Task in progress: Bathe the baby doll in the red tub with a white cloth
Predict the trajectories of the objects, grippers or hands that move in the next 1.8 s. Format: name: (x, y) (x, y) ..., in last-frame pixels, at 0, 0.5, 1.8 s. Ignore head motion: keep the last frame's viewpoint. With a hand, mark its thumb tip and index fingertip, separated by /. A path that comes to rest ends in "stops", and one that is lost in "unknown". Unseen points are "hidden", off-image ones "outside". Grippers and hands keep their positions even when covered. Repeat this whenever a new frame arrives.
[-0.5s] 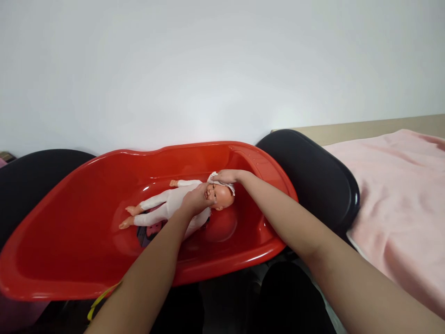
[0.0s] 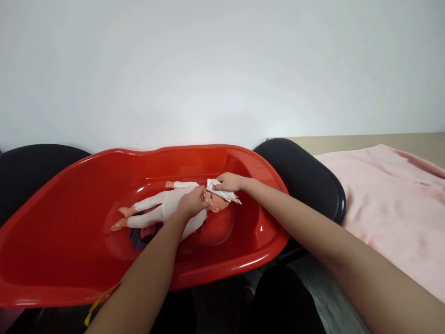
white cloth with yellow print: (221, 191) (222, 190) (230, 207)
right hand: (214, 190)/(218, 191) (216, 184)/(220, 187) (219, 205)/(224, 207)

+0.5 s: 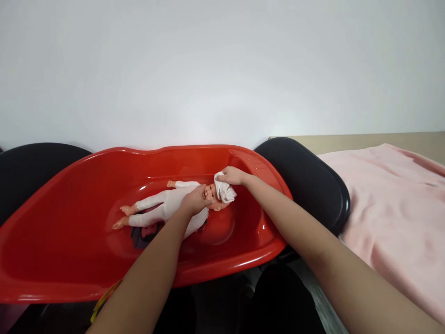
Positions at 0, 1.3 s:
white cloth with yellow print: (224, 189) (232, 207)
right hand: (218, 183)/(222, 187) (221, 205)/(226, 206)

